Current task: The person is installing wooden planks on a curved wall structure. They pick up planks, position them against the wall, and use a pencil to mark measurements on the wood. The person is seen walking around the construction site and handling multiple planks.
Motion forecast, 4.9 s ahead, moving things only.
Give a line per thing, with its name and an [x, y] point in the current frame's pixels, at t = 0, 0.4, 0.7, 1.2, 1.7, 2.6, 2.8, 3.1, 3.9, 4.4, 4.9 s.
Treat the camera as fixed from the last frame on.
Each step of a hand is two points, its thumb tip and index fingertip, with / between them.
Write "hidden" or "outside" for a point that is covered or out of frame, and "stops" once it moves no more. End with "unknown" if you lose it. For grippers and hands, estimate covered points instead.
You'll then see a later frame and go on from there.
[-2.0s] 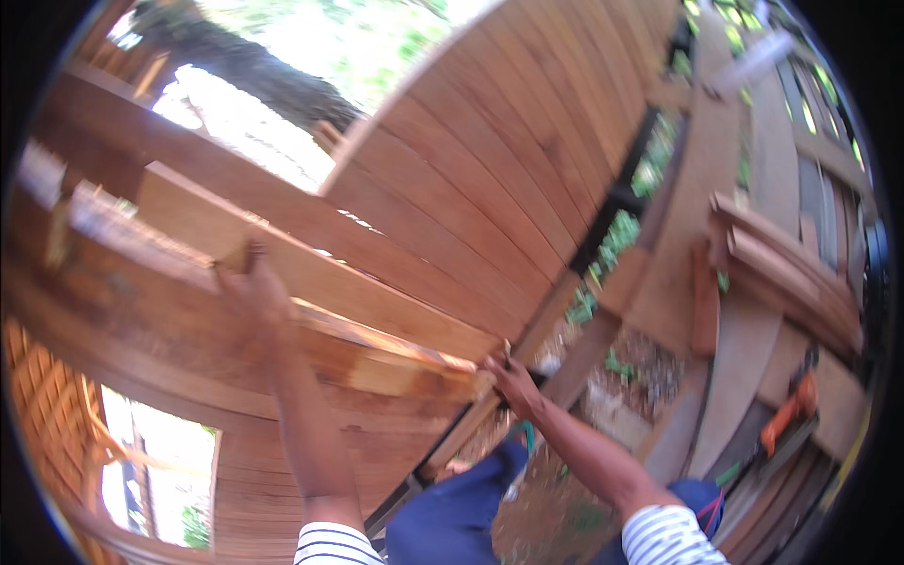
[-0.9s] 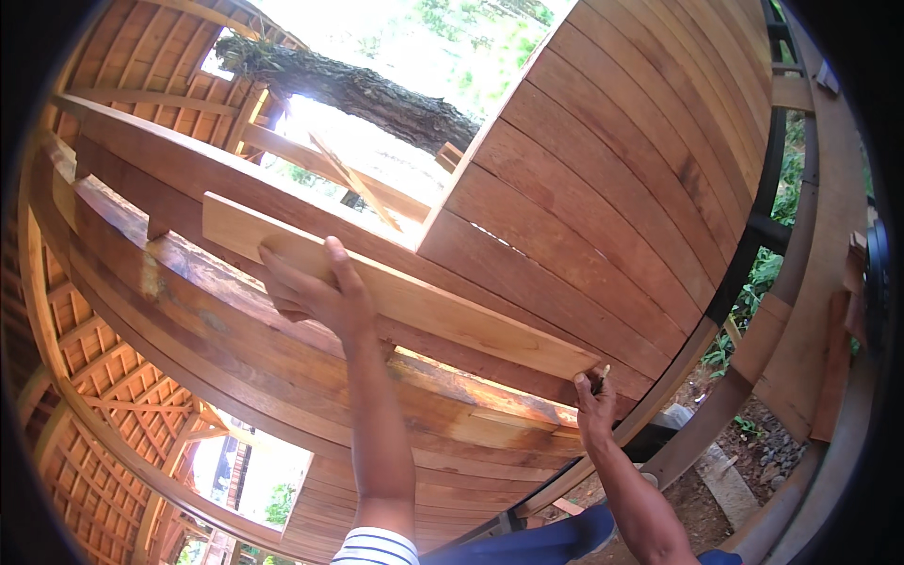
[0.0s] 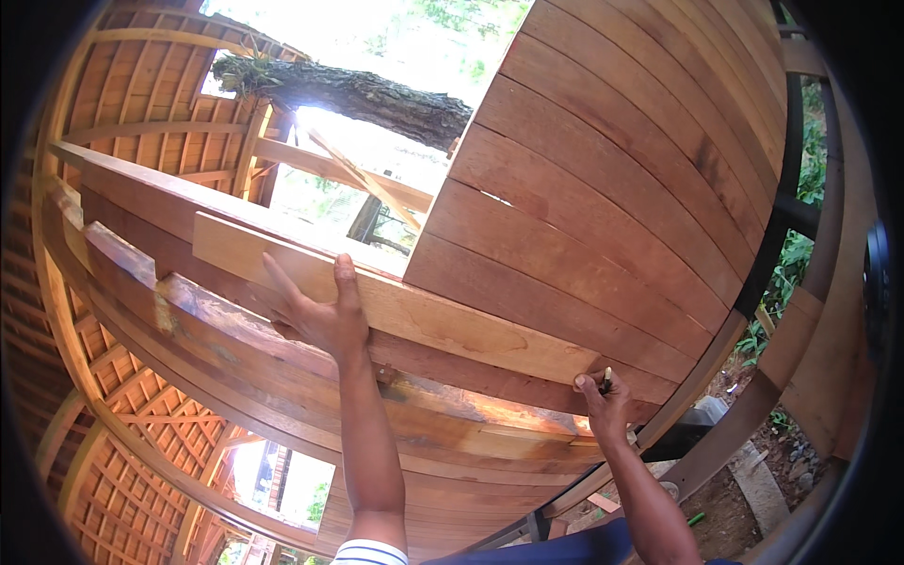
light brown wooden plank: [400, 309] [398, 308] [398, 307] [402, 303] [413, 313] [414, 313] [413, 313] [416, 316] [420, 313] [404, 315] [545, 433]
dark green pencil with pale end: [605, 380] [604, 380] [603, 380] [608, 374] [638, 382] [607, 386] [609, 389] [612, 388] [611, 385] [651, 378] [705, 379]
left hand: [349, 257]/[266, 258] [348, 255]/[268, 258] [348, 253]/[267, 254] [347, 247]/[262, 254] [333, 244]/[256, 246] [314, 239]/[244, 246] [314, 241]/[242, 243] [317, 240]/[243, 247] [317, 237]/[243, 241] [330, 247]/[256, 246] [525, 364]/[372, 285]
right hand: [581, 377]/[584, 385] [581, 376]/[585, 386] [581, 376]/[584, 387] [582, 372]/[584, 382] [633, 363]/[614, 372] [599, 372]/[598, 363] [600, 373]/[599, 365] [602, 372]/[600, 366] [599, 369]/[594, 363] [641, 362]/[628, 361] [694, 394]/[680, 376]

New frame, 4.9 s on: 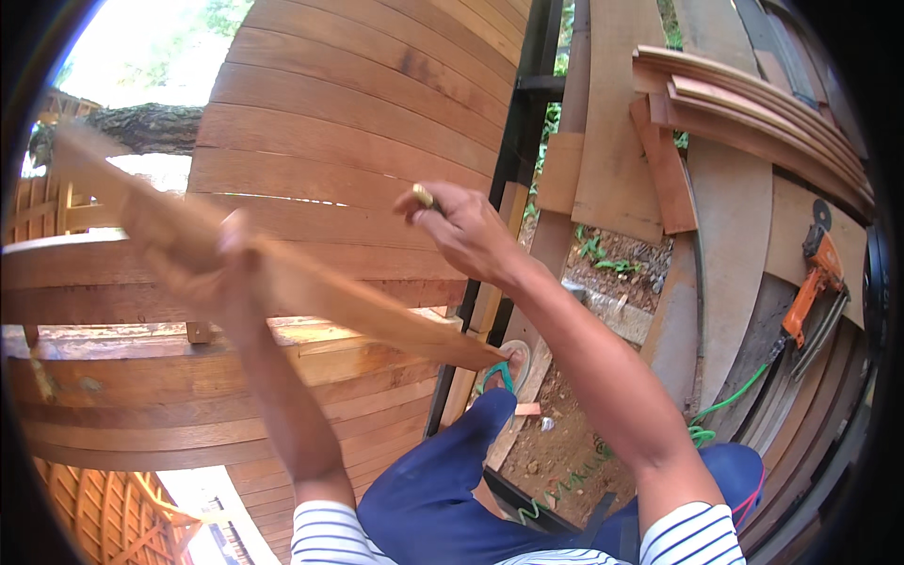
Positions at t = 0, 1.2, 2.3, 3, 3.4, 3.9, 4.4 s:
light brown wooden plank: [275, 268] [758, 204] [799, 168] hidden outside outside outside
dark green pencil with pale end: [427, 198] [781, 239] [801, 252] [743, 30] [524, 9] outside hidden
left hand: [229, 211]/[137, 197] [594, 381]/[608, 338] [440, 277]/[429, 226] [269, 102]/[221, 124] [250, 135]/[209, 144] [268, 5]/[265, 29] [293, 23]/[284, 45]
right hand: [415, 209]/[408, 209] [755, 224]/[749, 240] [765, 244]/[778, 218] outside [510, 3]/outside outside unknown

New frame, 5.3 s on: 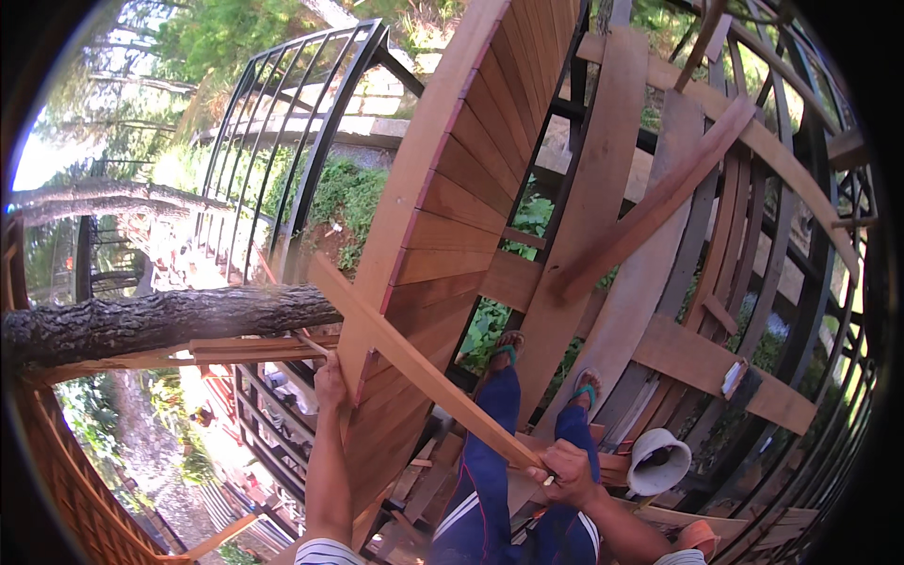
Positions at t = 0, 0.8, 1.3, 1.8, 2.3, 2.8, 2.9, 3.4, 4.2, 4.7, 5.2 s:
light brown wooden plank: [417, 367] [335, 290] [333, 366] [379, 333] [369, 296] [330, 272] [327, 276] [325, 284] [327, 279] [335, 276] [337, 281]
dark green pencil with pale end: [549, 479] [482, 363] [489, 367] [538, 213] [472, 271] [472, 265] stops
left hand: [331, 354]/[340, 368] [324, 366]/[337, 368] [414, 370]/[409, 351] [376, 331]/[339, 321] [385, 288]/[357, 278] [376, 276]/[352, 264] [373, 280]/[351, 269] [366, 283]/[342, 273] [360, 276]/[331, 269] [376, 271]/[339, 264] [373, 274]/[332, 268]
right hand: [531, 469]/[536, 461] [463, 348]/[458, 333] [474, 366]/[462, 352] [527, 208]/[520, 210] [461, 271]/[456, 272] stops

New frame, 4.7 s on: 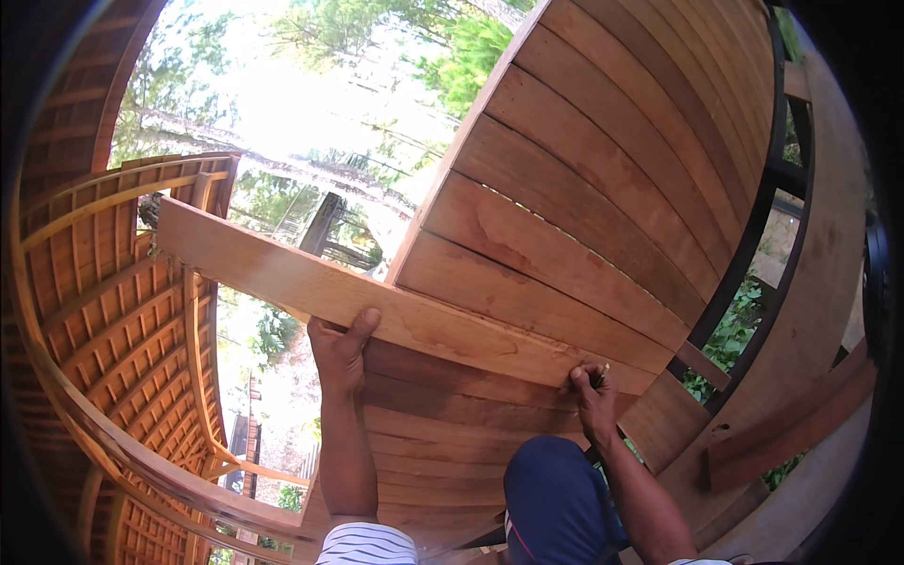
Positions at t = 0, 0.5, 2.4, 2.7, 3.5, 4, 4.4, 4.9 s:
light brown wooden plank: [360, 301] [356, 307] [361, 311] [363, 307] [360, 307] [358, 305] [394, 326] hidden
dark green pencil with pale end: [599, 373] [599, 376] [603, 384] [603, 383] [601, 380] [601, 379] [663, 323] hidden
left hand: [375, 308]/[351, 285] [372, 311]/[346, 286] [328, 299]/[314, 278] [327, 297]/[314, 276] [326, 300]/[310, 275] [323, 298]/[311, 278] [313, 304]/[304, 274] unknown
right hand: [577, 369]/[575, 378] [577, 371]/[574, 379] [582, 367]/[585, 366] [583, 366]/[585, 366] [580, 367]/[582, 366] [581, 366]/[582, 363] [647, 335]/[641, 317] unknown

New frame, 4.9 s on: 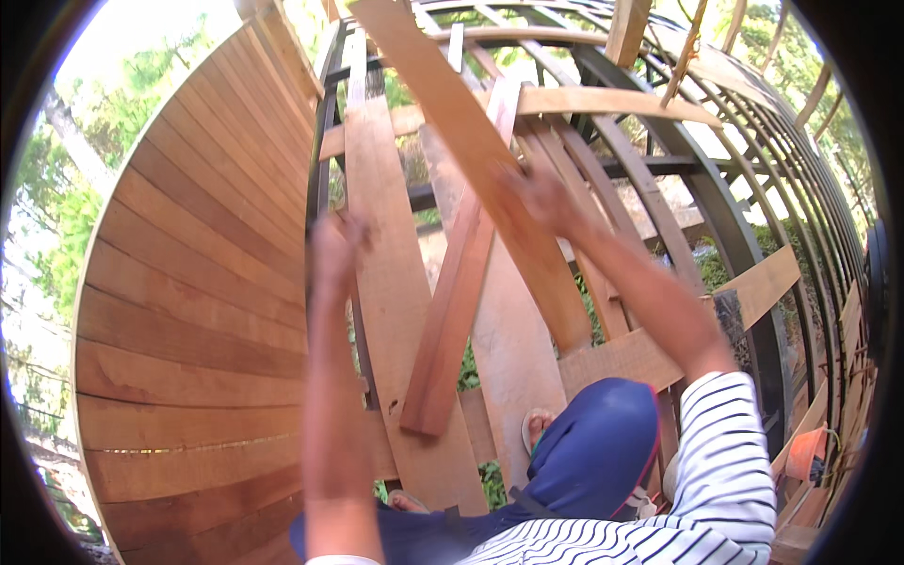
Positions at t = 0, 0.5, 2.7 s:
light brown wooden plank: [487, 169] [560, 303] [445, 337]
long reddish wooden plank: [463, 261] [479, 215] [430, 264]
left hand: [350, 193]/[349, 198] [458, 372]/[433, 338] [420, 385]/[411, 371]
right hand: [491, 181]/[493, 175] [570, 345]/[585, 343] [749, 501]/[792, 401]

